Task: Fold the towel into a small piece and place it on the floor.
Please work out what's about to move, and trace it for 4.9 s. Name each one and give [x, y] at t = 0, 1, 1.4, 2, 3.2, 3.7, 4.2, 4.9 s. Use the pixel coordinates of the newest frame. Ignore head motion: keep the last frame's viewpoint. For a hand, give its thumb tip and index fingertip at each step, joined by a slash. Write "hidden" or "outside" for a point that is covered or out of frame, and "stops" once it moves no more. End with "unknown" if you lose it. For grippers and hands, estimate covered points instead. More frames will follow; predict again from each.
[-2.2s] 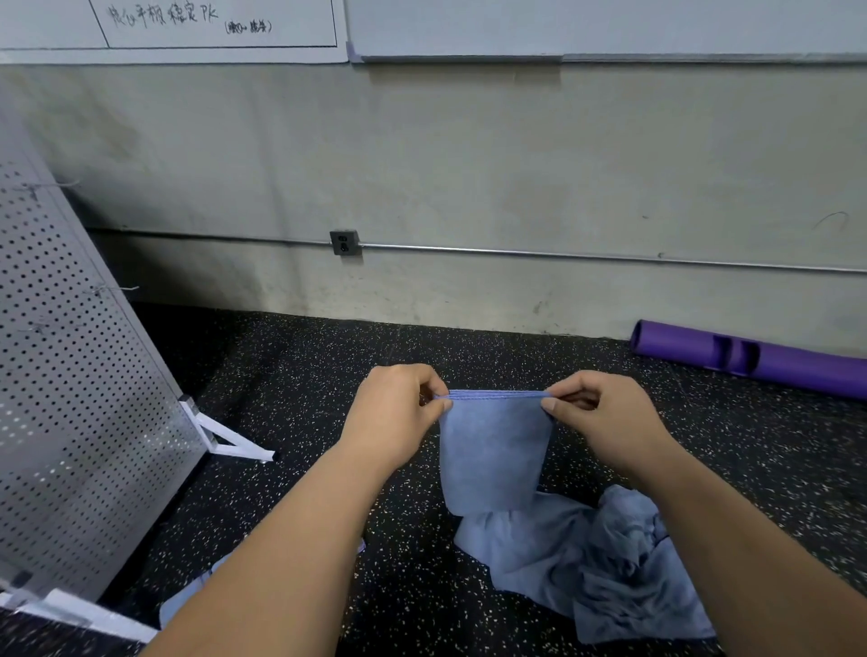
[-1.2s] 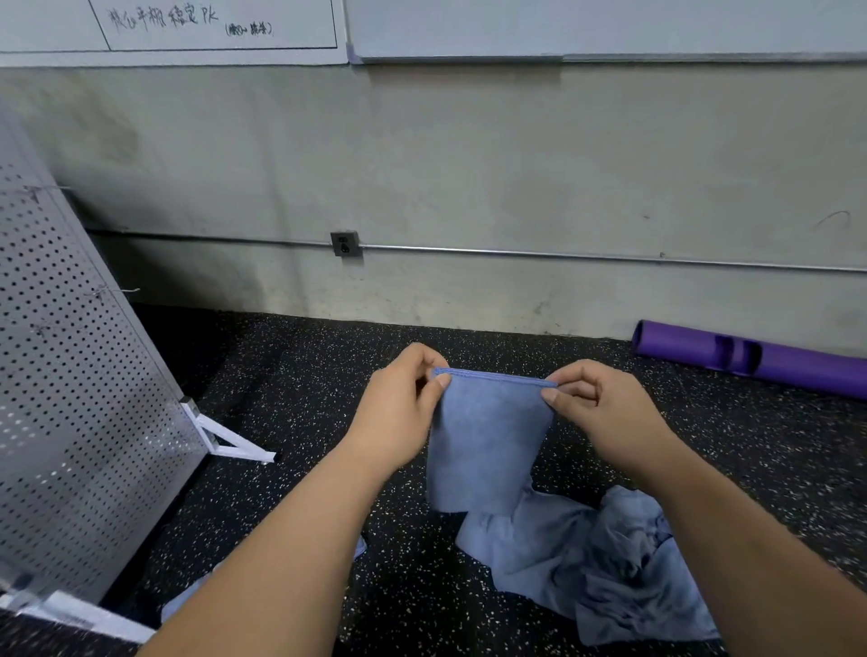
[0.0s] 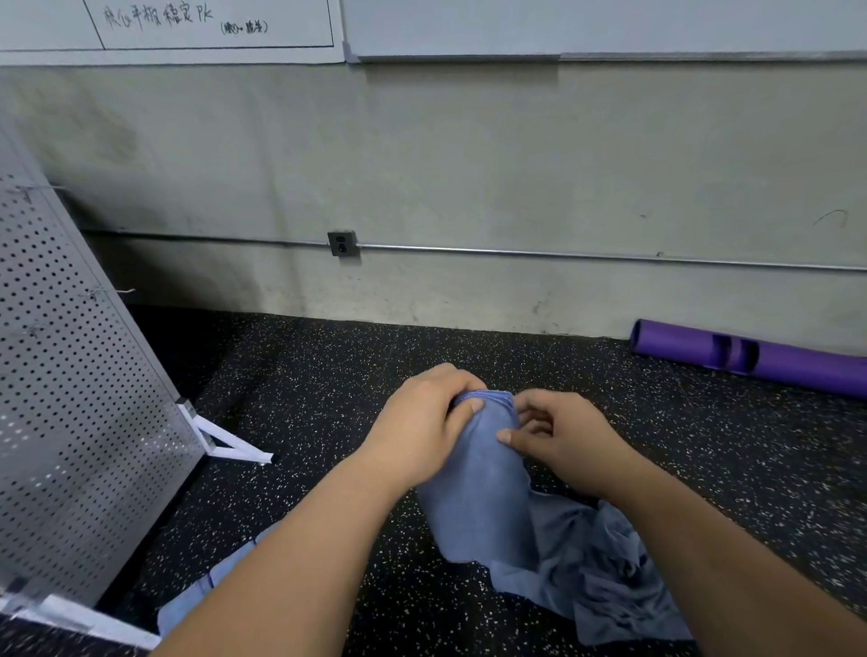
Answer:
blue towel: [478, 481] [461, 414] [476, 399] [484, 443] [500, 462] [490, 463] [487, 449] [494, 442]
left hand: [476, 402]/[483, 399] [372, 341]/[380, 341] [366, 352]/[378, 345] [509, 409]/[496, 369] [490, 383]/[487, 388] [493, 388]/[493, 386] [498, 395]/[497, 382] [475, 378]/[473, 361]
right hand: [503, 437]/[501, 422] [536, 443]/[539, 433] [566, 389]/[569, 380] [533, 412]/[527, 403] [538, 372]/[540, 365] [521, 387]/[516, 367] [529, 381]/[530, 375] [550, 381]/[547, 376]

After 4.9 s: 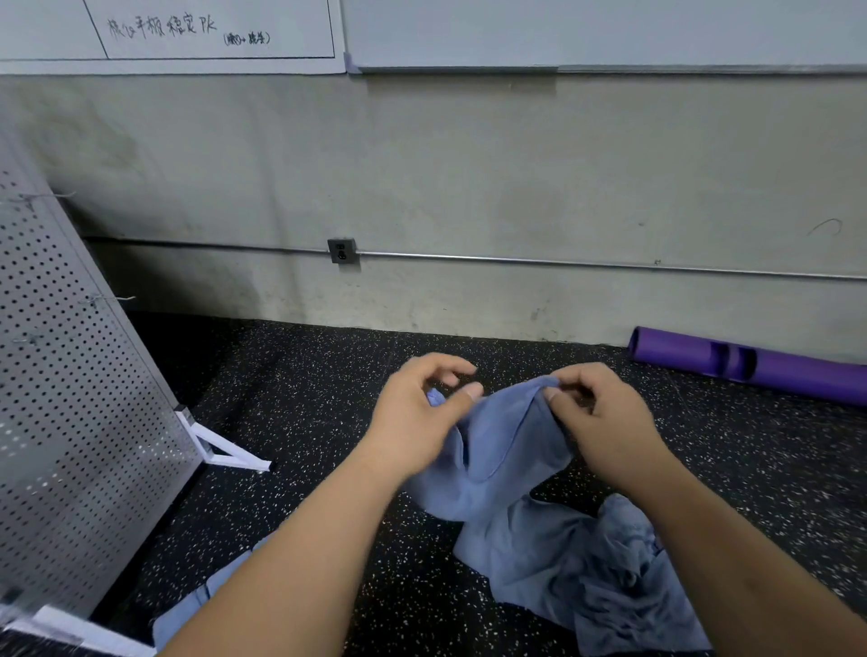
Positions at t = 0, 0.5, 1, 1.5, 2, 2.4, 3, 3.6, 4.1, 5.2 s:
blue towel: [494, 451] [483, 423] [480, 430] [481, 429] [477, 430] [471, 430] [495, 437] [492, 415] [489, 432] [491, 407]
left hand: [476, 387]/[473, 370] [386, 342]/[386, 348] [381, 397]/[392, 370] [379, 388]/[377, 382] [377, 390]/[371, 390] [375, 395]/[373, 394] [373, 392]/[371, 393] [366, 348]/[363, 354] [388, 375]/[385, 402] [375, 384]/[393, 376]
right hand: [550, 389]/[547, 385] [595, 389]/[588, 374] [597, 406]/[593, 400] [599, 411]/[597, 403] [598, 416]/[580, 408] [587, 420]/[570, 417] [600, 399]/[586, 398] [623, 357]/[610, 356] [572, 396]/[557, 400] [598, 389]/[577, 382]

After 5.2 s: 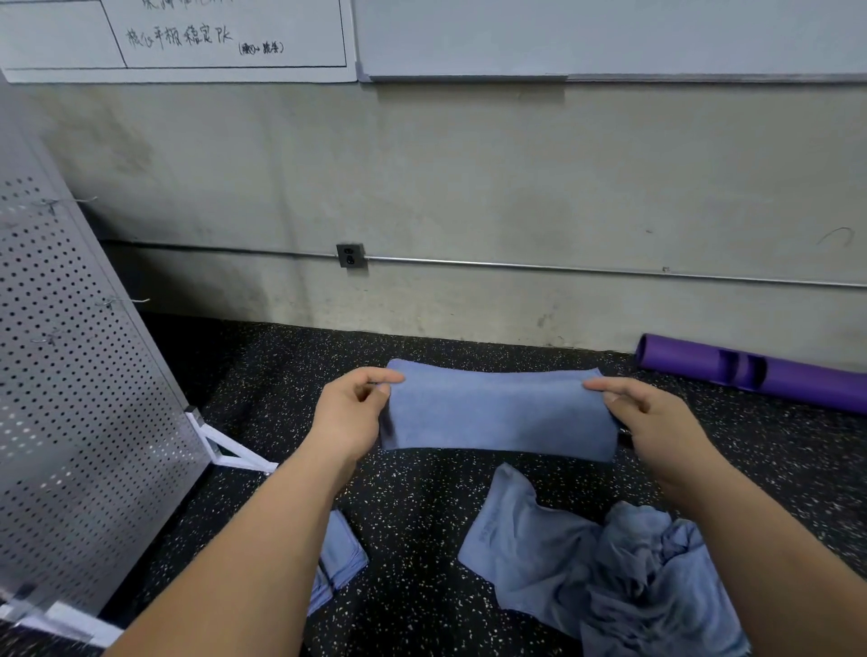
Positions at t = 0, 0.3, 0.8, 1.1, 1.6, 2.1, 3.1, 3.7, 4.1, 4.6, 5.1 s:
blue towel: [499, 412] [503, 424] [502, 426] [502, 423] [503, 417] [501, 432] [498, 429] [501, 451] [495, 424] [488, 384] [496, 451]
left hand: [385, 387]/[402, 380] [406, 415]/[410, 390] [409, 418]/[407, 399] [408, 407]/[404, 404] [402, 370]/[384, 404] [402, 377]/[397, 404] [402, 424]/[403, 395] [435, 411]/[445, 389] [476, 422]/[475, 398] [456, 386]/[453, 369] [484, 386]/[486, 388]
right hand: [606, 396]/[585, 388] [594, 423]/[589, 389] [598, 429]/[592, 402] [599, 417]/[592, 417] [605, 395]/[592, 408] [593, 402]/[584, 435] [592, 426]/[578, 416] [565, 423]/[552, 408] [510, 426]/[512, 372] [542, 380]/[554, 350] [507, 407]/[501, 394]

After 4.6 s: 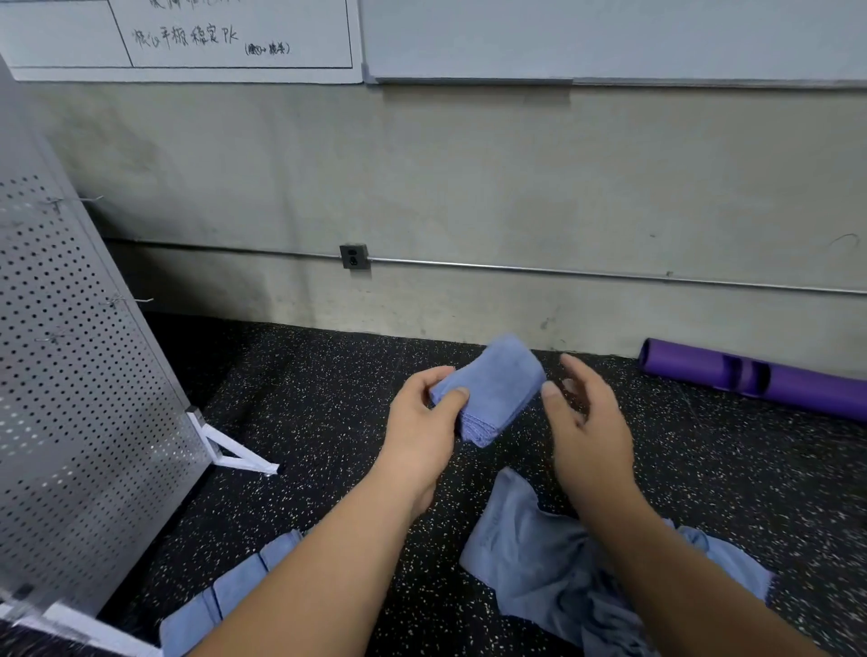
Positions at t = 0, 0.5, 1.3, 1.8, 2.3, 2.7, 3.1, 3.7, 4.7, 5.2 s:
blue towel: [493, 389] [501, 457] [387, 521] [340, 559] [335, 550] [326, 536] [322, 540] [332, 540] stops
left hand: [462, 391]/[459, 374] [490, 391]/[492, 393] [373, 479]/[355, 439] [325, 553]/[323, 516] [337, 565]/[307, 535] [315, 568]/[290, 538] [320, 575]/[309, 535] [327, 576]/[317, 539] [460, 583]/[448, 537] [496, 621]/[487, 571]
right hand: [548, 386]/[561, 356] [513, 412]/[506, 399] [387, 482]/[391, 475] [331, 550]/[329, 513] [355, 545]/[336, 527] [345, 531]/[326, 510] [341, 540]/[327, 515] [330, 555]/[325, 519] [499, 591]/[495, 547] [533, 650]/[520, 609]

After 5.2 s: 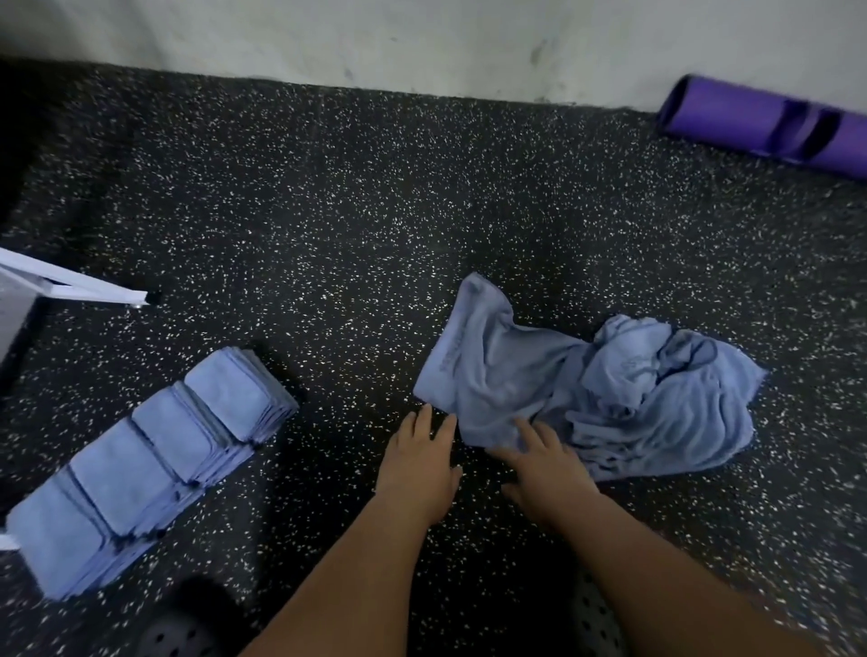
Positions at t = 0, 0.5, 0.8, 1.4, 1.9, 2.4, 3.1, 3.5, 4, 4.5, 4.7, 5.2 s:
blue towel: [504, 368] [502, 364] [500, 371] [532, 455] [529, 404] [488, 374] [531, 430] [492, 407] [523, 357] [507, 398] [501, 343] [536, 412]
left hand: [460, 462]/[449, 407] [471, 447]/[453, 390] [494, 417]/[491, 373] [559, 384]/[551, 401] [352, 479]/[261, 505] outside [640, 376]/[641, 273] [604, 262]/[600, 299] [583, 343]/[599, 225] [435, 243]/[413, 275] [362, 231]/[352, 272] [385, 283]/[381, 233]
right hand: [502, 484]/[488, 441] [510, 440]/[501, 417] [521, 430]/[505, 419] [671, 378]/[652, 368] outside outside [709, 333]/[687, 358] [677, 342]/[670, 359] [728, 305]/[714, 308] [737, 328]/[754, 335] [766, 334]/[791, 354] [854, 297]/[835, 250]

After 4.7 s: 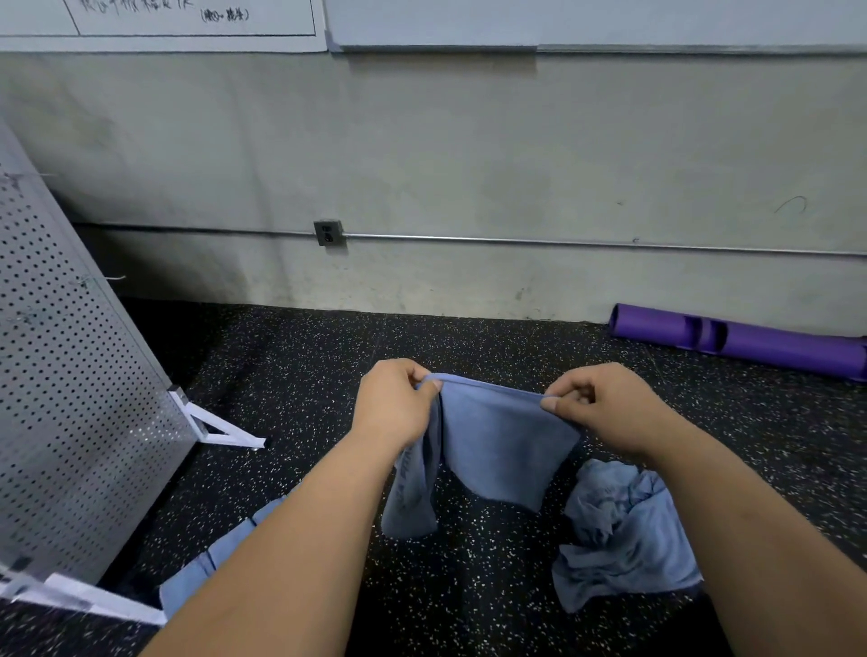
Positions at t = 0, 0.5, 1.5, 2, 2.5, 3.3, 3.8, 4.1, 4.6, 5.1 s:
blue towel: [488, 440] [508, 476] [492, 480] [483, 467] [496, 485] [467, 433] [462, 424] [467, 429] [482, 429] [478, 436]
left hand: [434, 379]/[431, 389] [439, 394]/[439, 379] [477, 395]/[482, 377] [489, 396]/[487, 379] [485, 400]/[487, 383] [387, 344]/[390, 342] [367, 350]/[374, 347] [368, 353]/[375, 350] [383, 377]/[384, 371] [379, 368]/[380, 366]
right hand: [543, 403]/[549, 408] [549, 389]/[532, 377] [492, 405]/[500, 394] [497, 403]/[503, 395] [498, 403]/[497, 398] [546, 425]/[555, 417] [578, 400]/[588, 394] [578, 399]/[584, 395] [591, 379]/[585, 360] [590, 381]/[585, 369]

